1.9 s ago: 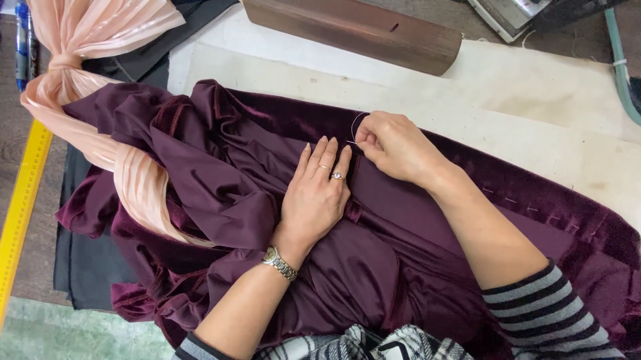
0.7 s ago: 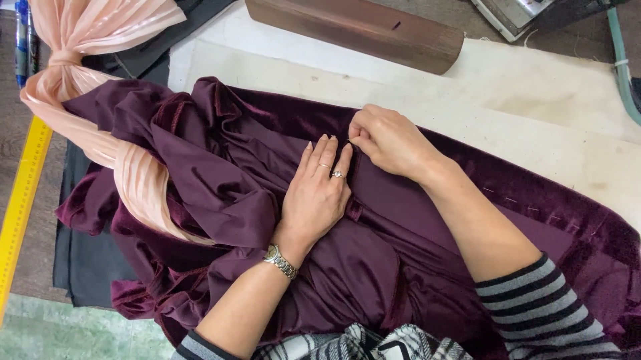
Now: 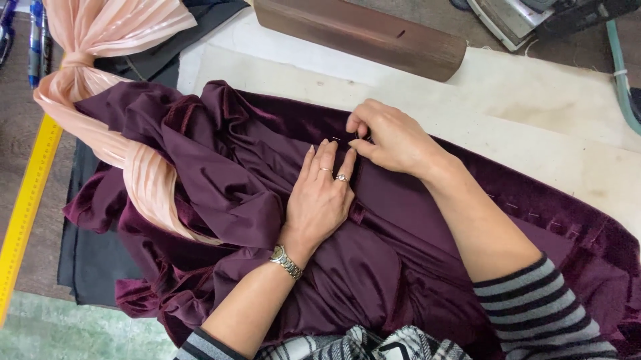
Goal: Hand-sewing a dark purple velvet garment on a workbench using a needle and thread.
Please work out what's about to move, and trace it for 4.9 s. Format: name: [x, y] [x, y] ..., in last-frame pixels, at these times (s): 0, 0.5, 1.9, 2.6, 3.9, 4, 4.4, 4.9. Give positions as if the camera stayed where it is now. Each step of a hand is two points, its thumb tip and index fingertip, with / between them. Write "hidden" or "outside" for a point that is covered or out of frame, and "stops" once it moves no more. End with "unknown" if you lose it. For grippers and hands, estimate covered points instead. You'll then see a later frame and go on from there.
sewing needle with white thread: [340, 140] [336, 141] [329, 93] [345, 68] [340, 139] stops
left hand: [345, 184]/[352, 150] [346, 184]/[352, 152] [346, 184]/[353, 150] [348, 187]/[354, 149] [327, 178]/[326, 143] [331, 178]/[333, 144] stops
right hand: [357, 144]/[356, 135] [344, 138]/[343, 141] [336, 101]/[336, 108] [346, 77]/[349, 85] [358, 141]/[353, 144] [359, 141]/[352, 145] [358, 141]/[352, 146] [350, 138]/[351, 142]

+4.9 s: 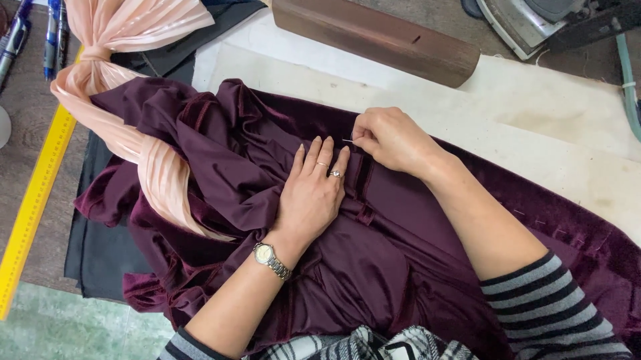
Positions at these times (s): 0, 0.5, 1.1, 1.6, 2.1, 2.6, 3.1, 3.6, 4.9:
sewing needle with white thread: [349, 141] [346, 140] [346, 140] [345, 140] [328, 140] [324, 138] [314, 132] [315, 109] [339, 69]
right hand: [360, 140]/[362, 144] [358, 140]/[357, 143] [358, 141]/[356, 142] [357, 141]/[356, 142] [337, 142]/[332, 133] [330, 138]/[332, 138] [318, 127]/[316, 122] [319, 113]/[320, 119] [339, 74]/[342, 81]

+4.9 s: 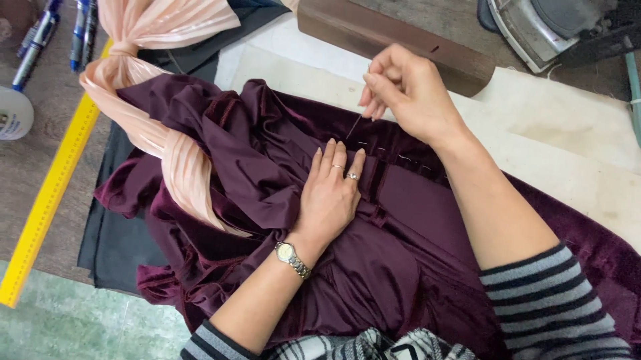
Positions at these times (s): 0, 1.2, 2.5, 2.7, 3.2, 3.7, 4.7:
dark purple velvet garment with peach bow: [359, 228] [330, 215] [330, 233] [332, 231] [333, 224] stops
sewing needle with white thread: [365, 73] [347, 115] stops
left hand: [355, 181]/[362, 149] [201, 138]/[188, 90] [218, 149]/[232, 130] [243, 114]/[218, 125] [245, 98]/[235, 91] [270, 144]/[260, 136] [225, 129]/[229, 117]
right hand: [365, 78]/[367, 85] [353, 123]/[356, 126] stops

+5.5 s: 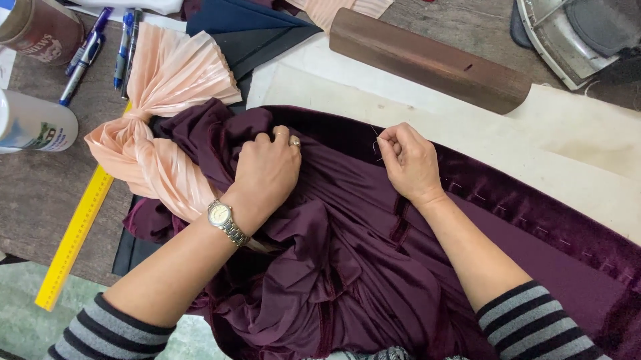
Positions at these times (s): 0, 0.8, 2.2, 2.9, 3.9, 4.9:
dark purple velvet garment with peach bow: [356, 240] [352, 238] [360, 230] [358, 227] [353, 225] [347, 216]
left hand: [285, 155]/[284, 144] [289, 120]/[287, 116] [312, 95]/[321, 90] [304, 83]/[319, 102] [288, 99]/[315, 82] [298, 148]/[301, 133]

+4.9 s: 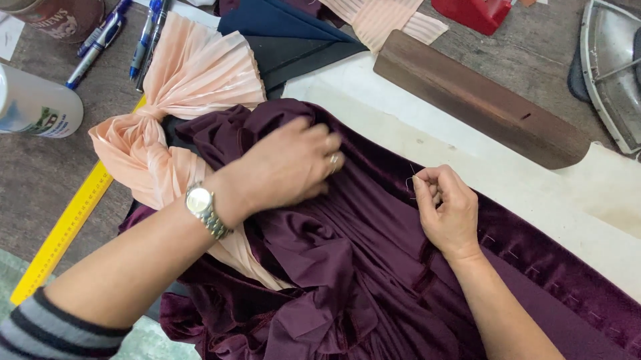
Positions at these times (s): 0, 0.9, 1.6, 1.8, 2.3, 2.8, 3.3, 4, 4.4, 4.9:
left hand: [325, 175]/[331, 159] [334, 122]/[334, 122] [337, 120]/[354, 116] [342, 112]/[357, 108] [347, 116]/[356, 115] [343, 126]/[349, 119] [343, 125]/[348, 111] [341, 126]/[347, 115] [339, 129]/[348, 118] [344, 151]/[330, 142]

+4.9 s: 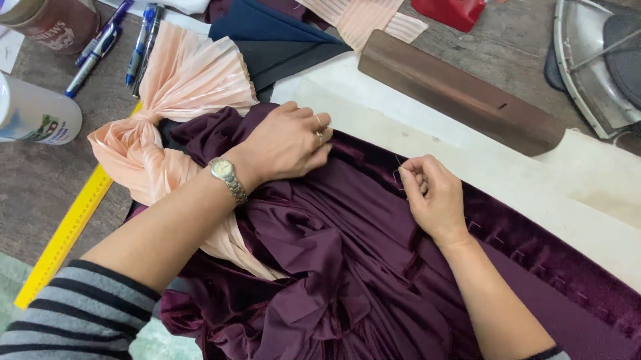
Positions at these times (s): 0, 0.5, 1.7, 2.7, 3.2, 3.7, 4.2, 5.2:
sewing needle with white thread: [399, 162] [386, 167] [386, 167] [386, 167] [386, 167] [386, 167] [386, 167] hidden
left hand: [329, 148]/[315, 140] [321, 134]/[319, 127] [320, 128]/[321, 124] [321, 130]/[316, 127] [324, 133]/[324, 140] [322, 163]/[326, 144] [336, 179]/[337, 143] [336, 206]/[337, 145]
right hand: [403, 168]/[403, 171] [402, 168]/[403, 166] [335, 157]/[338, 159] [454, 189]/[458, 178] [389, 176]/[380, 171] [453, 193]/[458, 185] [456, 191]/[463, 187] [364, 141]/[339, 130]

